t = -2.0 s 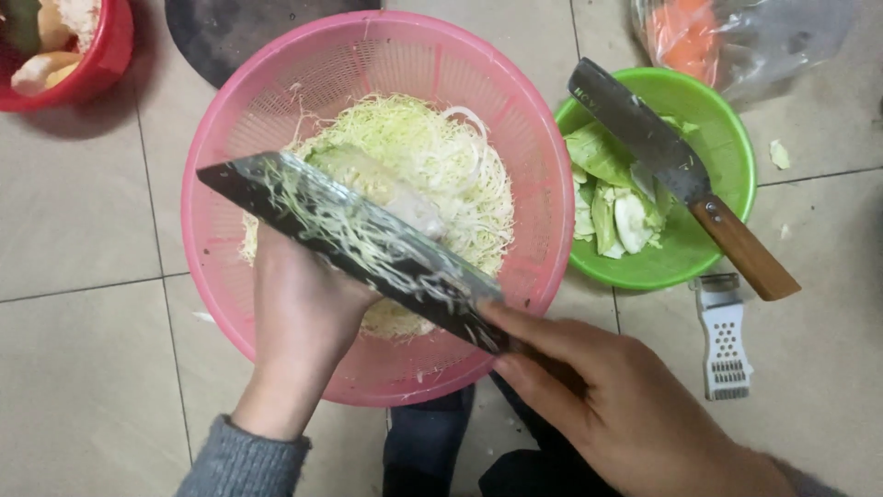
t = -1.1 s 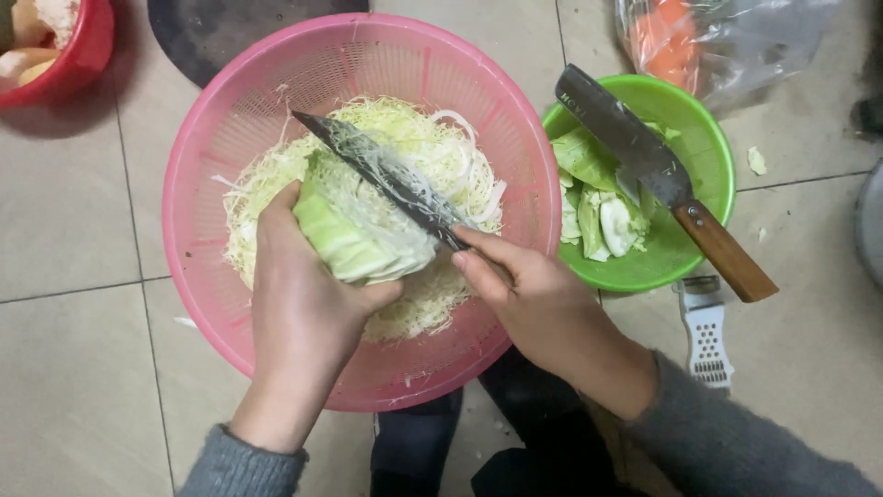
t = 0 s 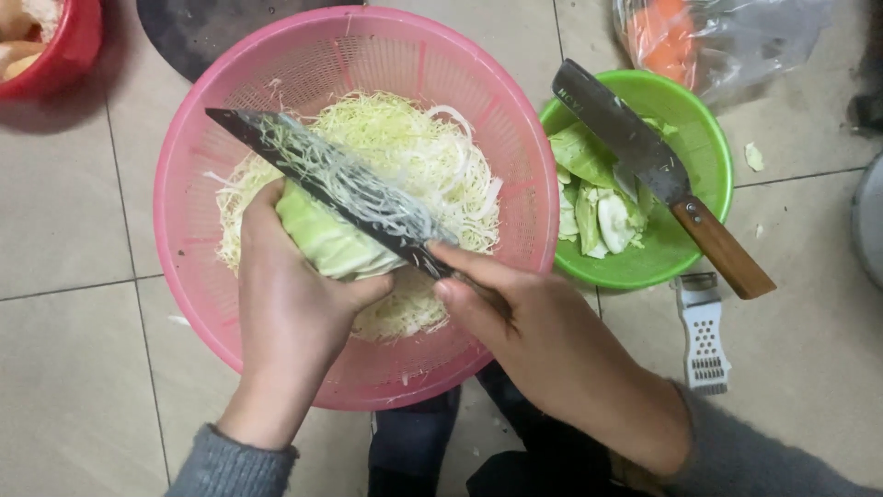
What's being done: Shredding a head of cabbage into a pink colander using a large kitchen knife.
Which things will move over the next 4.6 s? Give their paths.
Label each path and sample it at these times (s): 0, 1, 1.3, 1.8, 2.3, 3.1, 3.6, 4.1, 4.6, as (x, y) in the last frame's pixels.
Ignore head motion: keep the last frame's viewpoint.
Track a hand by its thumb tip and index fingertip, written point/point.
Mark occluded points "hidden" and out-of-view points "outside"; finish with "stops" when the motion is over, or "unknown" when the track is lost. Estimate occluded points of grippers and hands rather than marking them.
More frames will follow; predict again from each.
cut head of green cabbage: (342, 228) (343, 220) (340, 219) (343, 230) (344, 226) (344, 197) (361, 210) (369, 204) (368, 211)
large black-bladed pointed kitchen knife: (342, 191) (375, 239) (335, 213) (361, 197) (371, 190) (411, 151) (381, 169) (377, 155) (351, 151)
left hand: (382, 285)/(278, 183) (382, 289)/(285, 186) (390, 279)/(294, 198) (380, 294)/(278, 194) (381, 293)/(285, 191) (390, 264)/(275, 167) (417, 283)/(309, 172) (425, 278)/(334, 181) (424, 271)/(333, 194)
right hand: (457, 300)/(439, 258) (517, 370)/(486, 315) (466, 339)/(443, 286) (462, 306)/(449, 263) (465, 289)/(456, 251) (493, 265)/(471, 236) (475, 288)/(456, 251) (470, 260)/(459, 218) (452, 269)/(445, 220)

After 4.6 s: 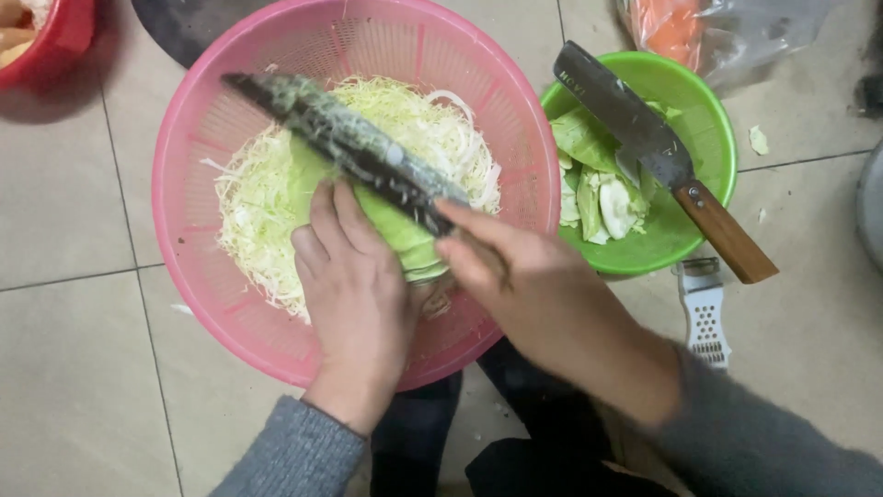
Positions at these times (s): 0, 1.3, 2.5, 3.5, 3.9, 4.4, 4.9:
cut head of green cabbage: (370, 210) (376, 208) (323, 174) (344, 184) (337, 203) (327, 207) (329, 208)
large black-bladed pointed kitchen knife: (353, 149) (404, 179) (389, 137) (316, 223) (310, 174) (341, 173) (358, 177)
left hand: (427, 270)/(336, 193) (437, 287)/(337, 193) (367, 242)/(264, 136) (376, 259)/(278, 167) (379, 253)/(285, 189) (378, 259)/(273, 173) (381, 259)/(277, 169)
right hand: (457, 267)/(449, 218) (490, 275)/(478, 239) (478, 279)/(463, 228) (482, 344)/(451, 290) (434, 290)/(416, 244) (447, 275)/(433, 238) (458, 275)/(443, 244)

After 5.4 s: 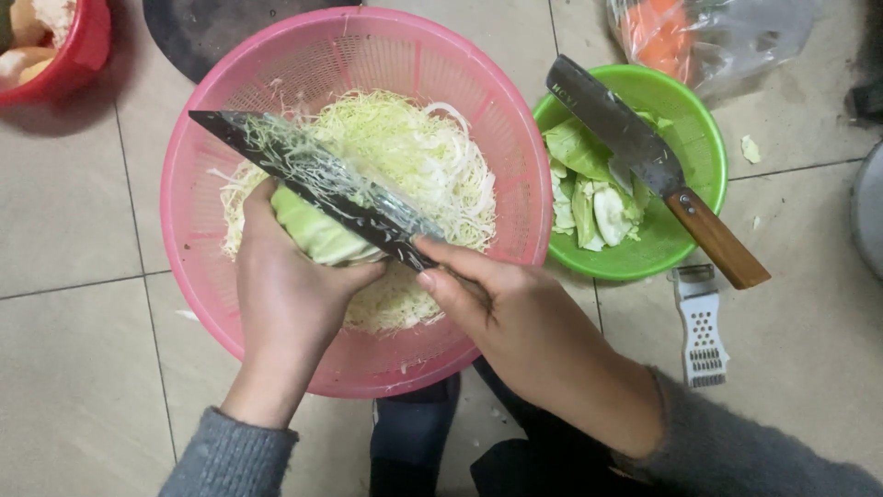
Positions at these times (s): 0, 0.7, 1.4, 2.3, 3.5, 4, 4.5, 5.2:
cut head of green cabbage: (334, 214) (344, 211) (345, 193) (340, 221) (336, 226) (339, 220) (345, 218) (345, 200)
large black-bladed pointed kitchen knife: (328, 186) (360, 168) (340, 240) (390, 199) (362, 200) (357, 177) (381, 172) (341, 245)
left hand: (377, 271)/(276, 182) (381, 275)/(282, 178) (383, 263)/(304, 191) (380, 281)/(277, 184) (381, 282)/(280, 185) (381, 280)/(281, 186) (382, 285)/(280, 185) (386, 267)/(300, 201)
right hand: (439, 293)/(425, 250) (444, 254)/(442, 227) (486, 362)/(459, 304) (487, 301)/(472, 264) (458, 296)/(449, 255) (444, 269)/(442, 235) (462, 256)/(457, 230) (477, 365)/(453, 307)

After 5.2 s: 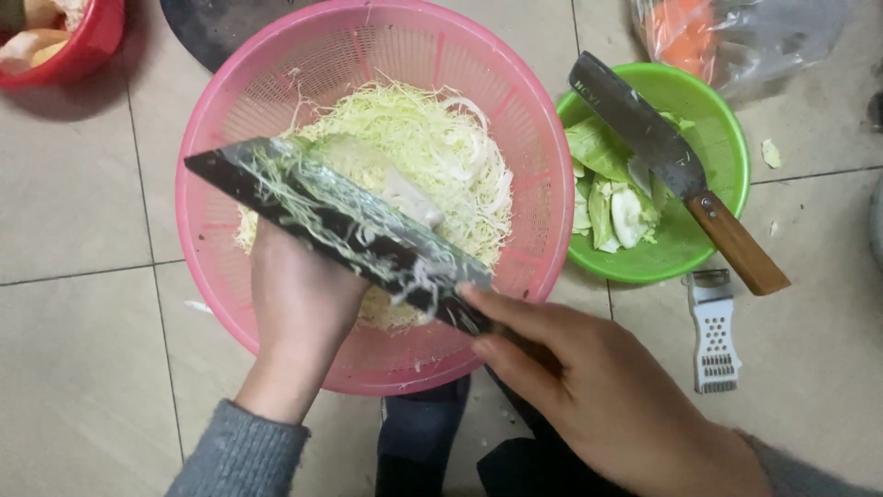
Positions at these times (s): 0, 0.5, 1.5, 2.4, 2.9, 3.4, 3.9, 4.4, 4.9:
cut head of green cabbage: (356, 186) (350, 210) (360, 201) (367, 206) (363, 206) (372, 188) (370, 190) (363, 184) (358, 195)
large black-bladed pointed kitchen knife: (353, 232) (350, 182) (415, 163) (465, 175) (465, 196) (358, 252) (351, 244) (347, 223) (339, 199)
left hand: (396, 257)/(311, 187) (393, 268)/(289, 174) (392, 274)/(290, 173) (405, 272)/(298, 176) (399, 277)/(294, 176) (405, 265)/(311, 177) (403, 258)/(320, 187) (403, 264)/(299, 177) (401, 253)/(317, 189)
right hand: (489, 358)/(465, 299) (455, 289)/(444, 248) (513, 270)/(486, 246) (556, 316)/(525, 281) (542, 317)/(523, 280) (512, 387)/(481, 318) (500, 371)/(474, 308) (493, 353)/(465, 287) (467, 315)/(444, 262)

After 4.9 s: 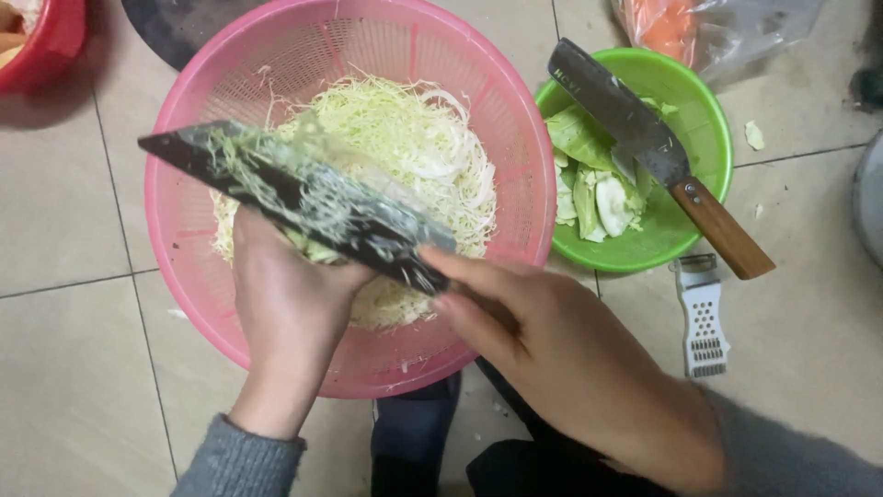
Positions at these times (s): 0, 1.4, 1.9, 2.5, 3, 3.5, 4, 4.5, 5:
cut head of green cabbage: (338, 196) (339, 217) (340, 203) (339, 219) (342, 207) (343, 207) (340, 237) (345, 204) (341, 218)
large black-bladed pointed kitchen knife: (315, 202) (364, 180) (331, 226) (354, 185) (352, 218) (336, 218) (368, 212) (356, 248) (331, 215)
left hand: (385, 253)/(295, 192) (390, 270)/(270, 183) (387, 258)/(287, 198) (387, 275)/(270, 186) (390, 269)/(275, 189) (386, 261)/(295, 208) (390, 285)/(272, 194) (390, 269)/(286, 199) (391, 266)/(291, 210)
right hand: (451, 315)/(428, 261) (466, 289)/(453, 243) (474, 343)/(447, 288) (460, 288)/(446, 245) (496, 333)/(467, 278) (461, 328)/(444, 281) (469, 305)/(454, 263) (513, 367)/(477, 309) (459, 325)/(436, 278)

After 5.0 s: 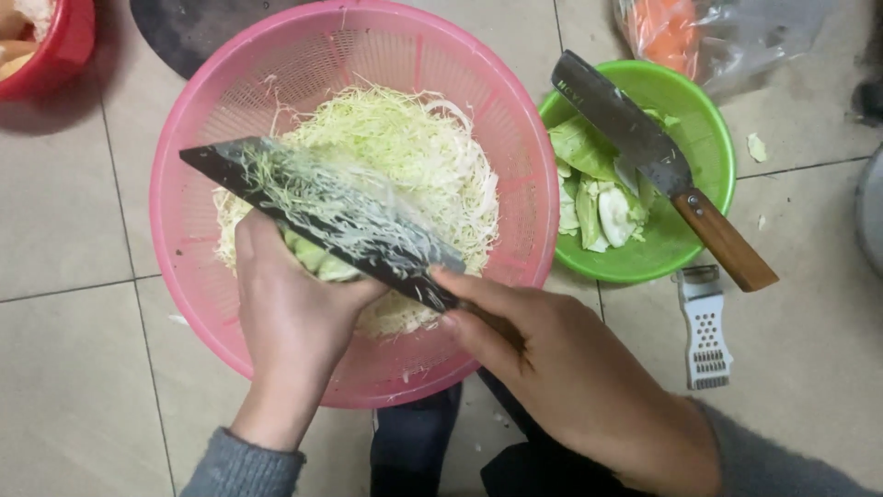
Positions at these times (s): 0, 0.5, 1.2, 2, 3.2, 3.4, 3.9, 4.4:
large black-bladed pointed kitchen knife: (337, 218) (370, 220) (366, 194) (345, 249) (346, 190) (369, 209) (366, 191) (367, 188)
left hand: (393, 270)/(296, 212) (385, 284)/(274, 191) (382, 286)/(274, 187) (386, 279)/(290, 193) (379, 285)/(277, 189) stops
right hand: (462, 330)/(438, 282) (475, 318)/(457, 272) (462, 287)/(453, 246) (501, 372)/(467, 311) (448, 290)/(438, 248) (467, 305)/(456, 261) (457, 287)/(454, 248) (453, 280)/(453, 244)

